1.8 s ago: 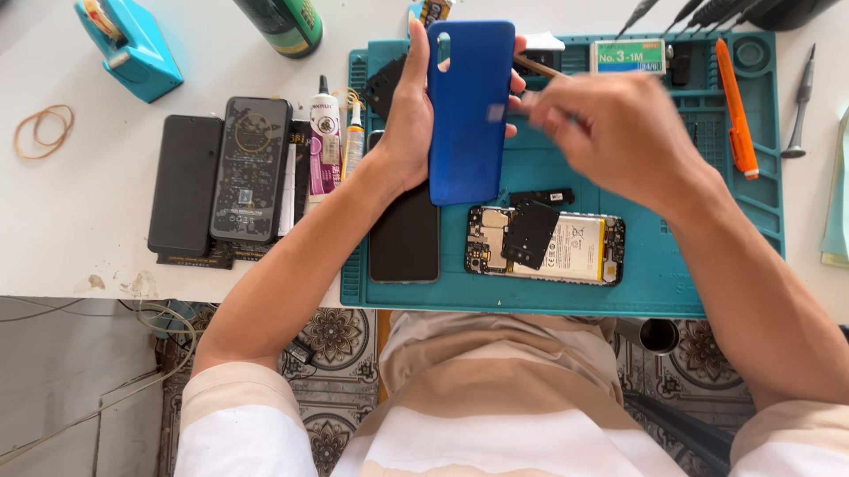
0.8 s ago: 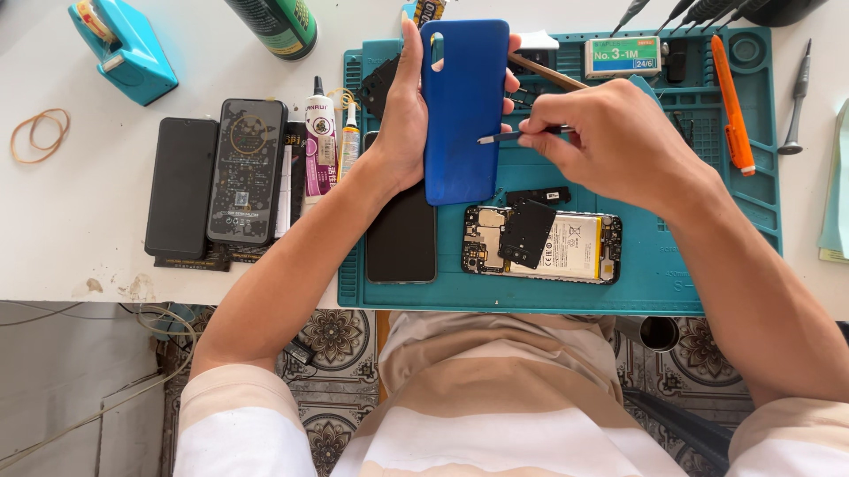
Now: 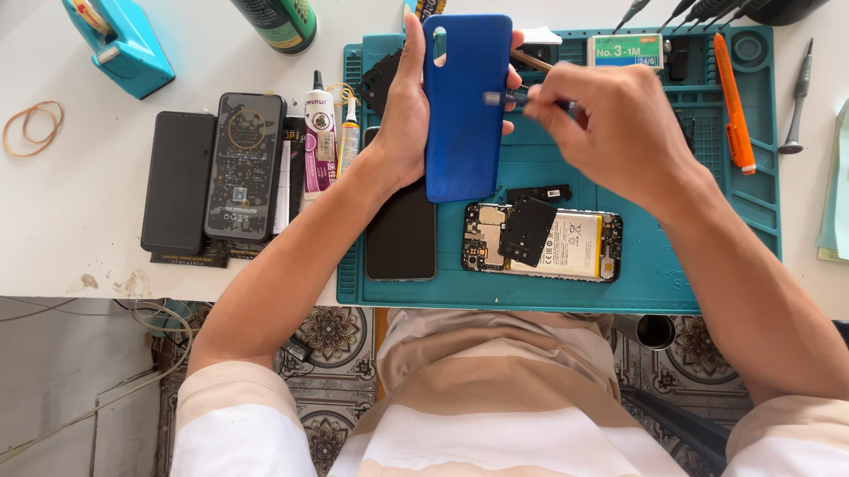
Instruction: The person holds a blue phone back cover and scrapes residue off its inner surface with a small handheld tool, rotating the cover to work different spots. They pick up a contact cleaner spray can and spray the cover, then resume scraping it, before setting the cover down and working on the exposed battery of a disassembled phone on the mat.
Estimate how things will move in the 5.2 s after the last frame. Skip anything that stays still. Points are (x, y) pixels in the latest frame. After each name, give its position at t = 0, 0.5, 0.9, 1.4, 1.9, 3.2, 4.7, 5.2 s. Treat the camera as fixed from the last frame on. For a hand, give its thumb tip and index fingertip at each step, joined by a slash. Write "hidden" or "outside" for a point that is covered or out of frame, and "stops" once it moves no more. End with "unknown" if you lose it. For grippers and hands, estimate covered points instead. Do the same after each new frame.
blue phone back cover: (467, 106) (466, 108) (468, 107) (467, 107) (467, 108) (416, 71) (417, 75) (424, 77)
blue metal-tipped pry tool: (550, 101) (550, 127) (533, 125) (523, 149) (503, 156) (556, 145) (570, 143) (574, 103)
left hand: (403, 14)/(515, 36) (403, 20)/(515, 35) (403, 17)/(516, 30) (401, 19)/(514, 34) (400, 17)/(514, 35) (318, 4)/outside (327, 4)/(438, 3) (332, 1)/outside
right hand: (532, 107)/(537, 101) (538, 138)/(538, 128) (521, 128)/(514, 125) (507, 160)/(504, 151) (489, 169)/(490, 157) (542, 155)/(543, 151) (568, 145)/(543, 138) (557, 118)/(576, 103)

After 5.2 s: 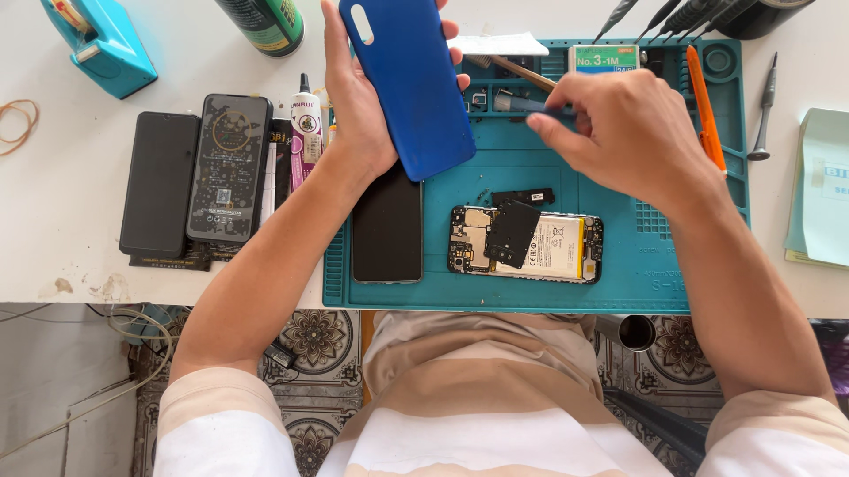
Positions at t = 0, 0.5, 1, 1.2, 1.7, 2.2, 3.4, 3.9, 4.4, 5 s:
blue phone back cover: (410, 82) (417, 88) (424, 92) (429, 95) (465, 118) (453, 126) (552, 68) (529, 89) (532, 96) (532, 97)
blue metal-tipped pry tool: (554, 110) (506, 138) (511, 140) (508, 144) (513, 128) (516, 126) (603, 75) (578, 96) (584, 99) (584, 102)
black motherboard cover plate: (512, 233) (512, 233) (512, 233) (512, 233) (512, 233) (512, 233) (512, 233) (506, 237) (478, 210) (467, 237)
left hand: (319, 7)/outside (327, 20)/outside (335, 21)/(454, 14) (338, 24)/(463, 10) (372, 48)/(491, 49) (360, 36)/(488, 44) (517, 219)/(511, 159) (493, 277)/(515, 207) (468, 256)/(447, 191) (465, 276)/(460, 205)
right hand: (538, 124)/(556, 110) (475, 153)/(493, 164) (488, 155)/(499, 170) (480, 166)/(502, 171) (468, 156)/(524, 160) (484, 152)/(491, 162) (555, 139)/(610, 47) (536, 154)/(579, 62) (536, 160)/(582, 74) (539, 156)/(579, 73)

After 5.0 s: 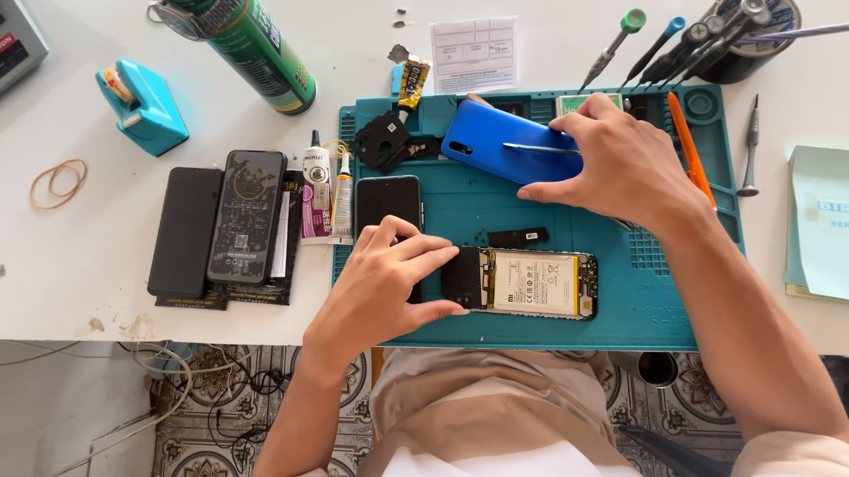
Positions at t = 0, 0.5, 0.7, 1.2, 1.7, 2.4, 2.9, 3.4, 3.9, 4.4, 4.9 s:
blue phone back cover: (517, 148) (519, 150) (518, 151) (516, 151) (516, 156) (516, 158) (517, 147) (526, 126) (525, 142) stops
blue metal-tipped pry tool: (565, 151) (570, 155) (568, 155) (568, 155) (568, 157) (568, 158) (571, 148) (573, 135) (530, 205) (565, 251) (704, 253)
black motherboard cover plate: (462, 277) (473, 281) (471, 281) (472, 284) (472, 290) (469, 290) (463, 285) stops
small black speaker module: (517, 237) (517, 237) (517, 237) (517, 237) (517, 237) (517, 237) (517, 237) (517, 237) (511, 239) (584, 250) (645, 259)
left hand: (457, 315)/(452, 249) (468, 319)/(469, 255) (467, 321)/(465, 257) (479, 320)/(480, 265) (480, 331)/(477, 278) (471, 329)/(469, 288) (488, 361)/(471, 303) (502, 354)/(472, 317) (568, 359)/(572, 298) (557, 361)/(564, 301) (591, 374)/(580, 294)
right hand: (526, 201)/(560, 125) (529, 205)/(565, 128) (530, 207)/(566, 131) (529, 207)/(567, 130) (529, 211)/(564, 133) (531, 212)/(565, 133) (531, 200)/(565, 123) (528, 179)/(566, 105) (519, 242)/(524, 201) (580, 269)/(576, 246) (661, 272)/(652, 247)

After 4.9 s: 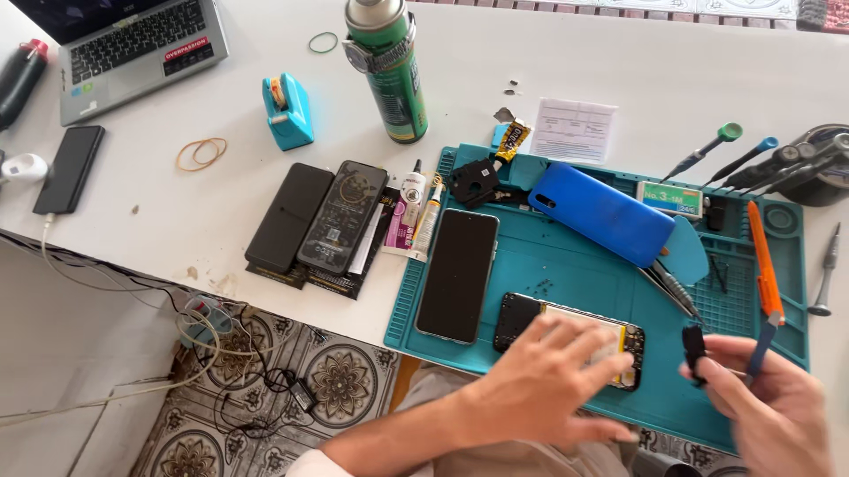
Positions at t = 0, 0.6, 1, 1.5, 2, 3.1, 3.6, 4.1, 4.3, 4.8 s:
blue metal-tipped pry tool: (756, 360) (710, 355) (707, 369) (720, 380) (742, 350) (726, 354) stops
small black speaker module: (694, 352) (660, 341) (659, 353) (651, 373) (691, 331) (685, 338) stops
left hand: (624, 436)/(628, 357) (623, 401)/(630, 324) (628, 411)/(638, 337) (629, 405)/(637, 336) (628, 406)/(633, 336) (642, 411)/(640, 345) (644, 408)/(641, 344) (637, 405)/(640, 350) (634, 400)/(636, 349) (668, 416)/(635, 353)
right hand: (708, 368)/(703, 342) (664, 356)/(678, 313) (666, 365)/(683, 336) (679, 376)/(699, 389) (707, 342)/(703, 318) (691, 343)/(697, 346) (689, 344)/(696, 345) (689, 345)/(693, 345) (690, 342)/(697, 343) (692, 339)/(699, 341)

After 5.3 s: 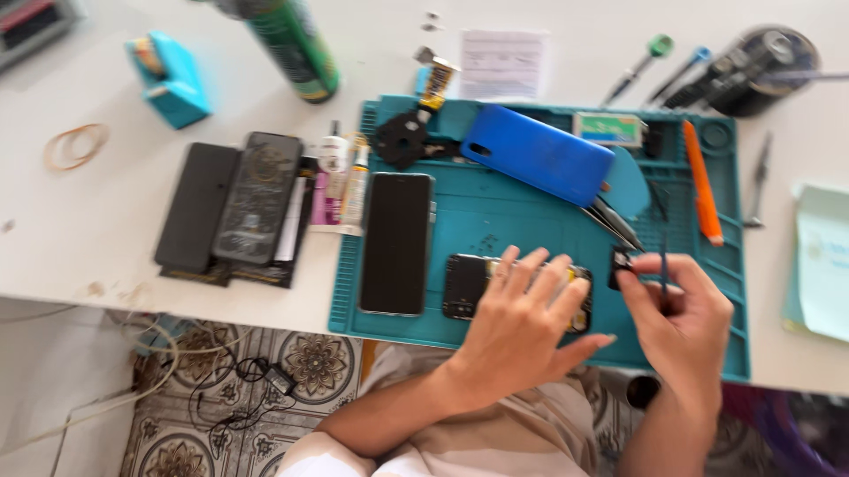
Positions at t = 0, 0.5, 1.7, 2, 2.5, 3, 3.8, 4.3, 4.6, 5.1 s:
blue metal-tipped pry tool: (665, 278) (659, 281) (635, 300) (636, 296) (629, 296) (667, 295) (674, 303) (678, 295) (683, 292) (687, 293)
small black speaker module: (620, 268) (623, 280) (597, 300) (597, 297) (597, 298) (591, 295) stops
left hand: (606, 341)/(577, 280) (585, 347)/(581, 281) (581, 350)/(578, 275) (584, 349)/(576, 268) (586, 348)/(576, 274) (588, 345)/(583, 277) (586, 326)/(587, 273) (588, 329)/(589, 273) (589, 333)/(585, 274) (591, 341)/(574, 280)
right hand: (626, 272)/(638, 264) (621, 286)/(632, 253) (595, 302)/(600, 276) (593, 300)/(597, 272) (592, 300)/(595, 271) (644, 274)/(626, 271) (639, 284)/(628, 287) (649, 275)/(630, 282) (662, 274)/(635, 281) (666, 276)/(639, 282)

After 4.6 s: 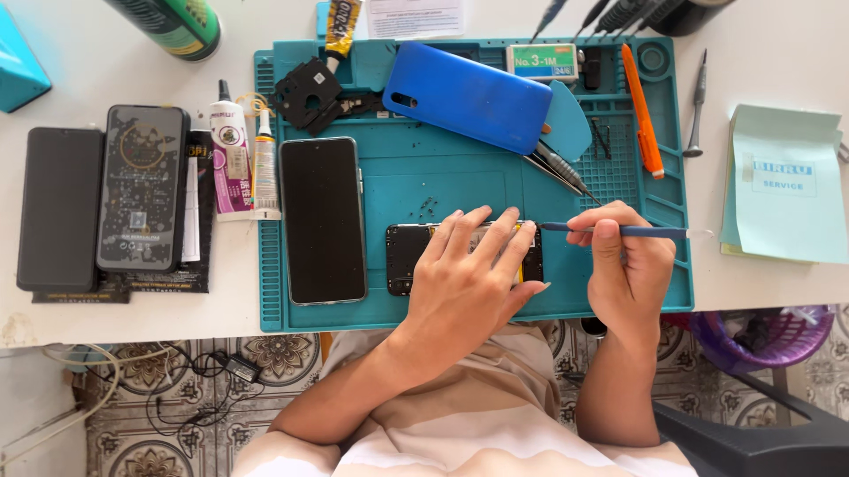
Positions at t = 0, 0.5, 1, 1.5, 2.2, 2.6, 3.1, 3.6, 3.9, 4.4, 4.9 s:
blue metal-tipped pry tool: (624, 231) (627, 231) (631, 238) (628, 239) (629, 241) (515, 284) (490, 285) (494, 309) (494, 309) (496, 307) (534, 286)
left hand: (537, 284)/(527, 225) (538, 295)/(515, 235) (432, 302)/(395, 227) (430, 300)/(401, 229) (428, 296)/(400, 229) (448, 308)/(405, 250) (446, 303)/(404, 254) (455, 322)/(406, 258) stops
right hand: (603, 216)/(577, 224) (607, 217)/(581, 225) (610, 225)/(583, 230) (608, 224)/(583, 229) (604, 229)/(579, 229) (481, 275)/(474, 254) (462, 284)/(449, 261) (459, 322)/(449, 301) (458, 321)/(447, 300) (459, 318)/(450, 298) (496, 286)/(475, 288)

